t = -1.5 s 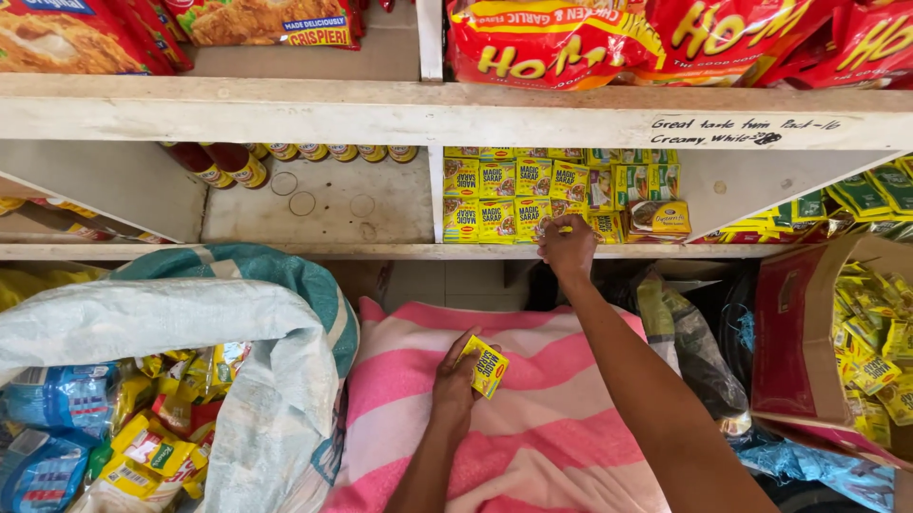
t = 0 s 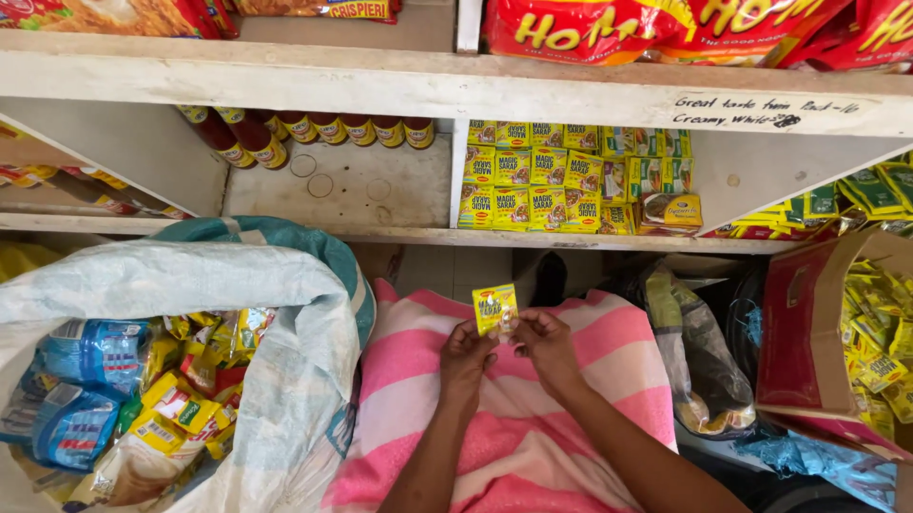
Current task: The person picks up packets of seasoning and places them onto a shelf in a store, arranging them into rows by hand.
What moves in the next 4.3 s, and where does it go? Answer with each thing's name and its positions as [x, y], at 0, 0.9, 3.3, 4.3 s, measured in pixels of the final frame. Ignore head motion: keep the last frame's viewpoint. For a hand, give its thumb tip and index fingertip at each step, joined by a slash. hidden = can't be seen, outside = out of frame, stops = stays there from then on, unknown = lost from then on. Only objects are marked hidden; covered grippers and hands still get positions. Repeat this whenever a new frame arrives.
yellow Magic Sarap seasoning packet: [495, 309] [543, 202] hidden [548, 209]
bunch of yellow seasoning packets: hidden hidden [910, 309] [492, 341]
right hand: [515, 323]/[513, 321] [522, 210]/[536, 215] outside [566, 332]/[562, 316]

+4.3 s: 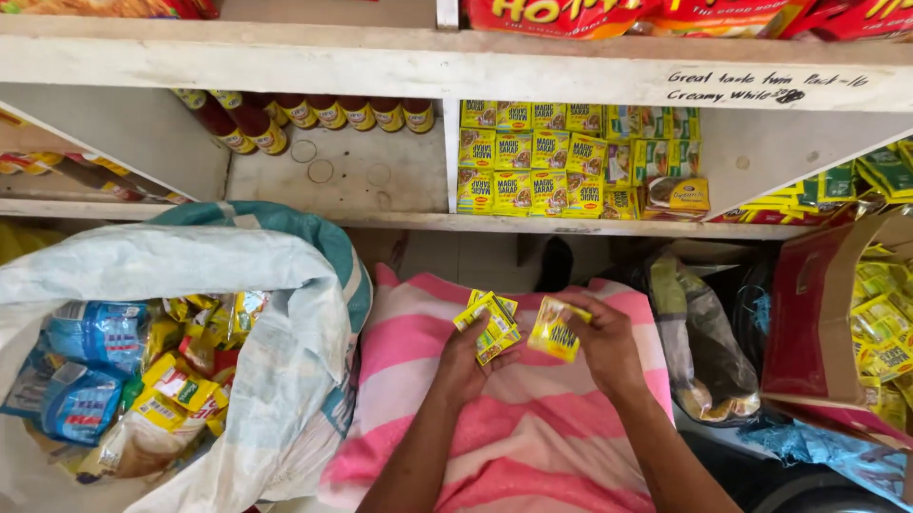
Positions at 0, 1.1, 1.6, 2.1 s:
bunch of yellow seasoning packets: [488, 325] [478, 320] [468, 313] [465, 314]
yellow Magic Sarap seasoning packet: [558, 329] [520, 315] [507, 317] [514, 273]
left hand: [481, 314]/[502, 307] [487, 316]/[494, 306] [492, 320]/[488, 308] [478, 314]/[476, 305]
right hand: [563, 317]/[559, 301] [531, 332]/[528, 322] [526, 327]/[529, 319] [534, 285]/[534, 278]

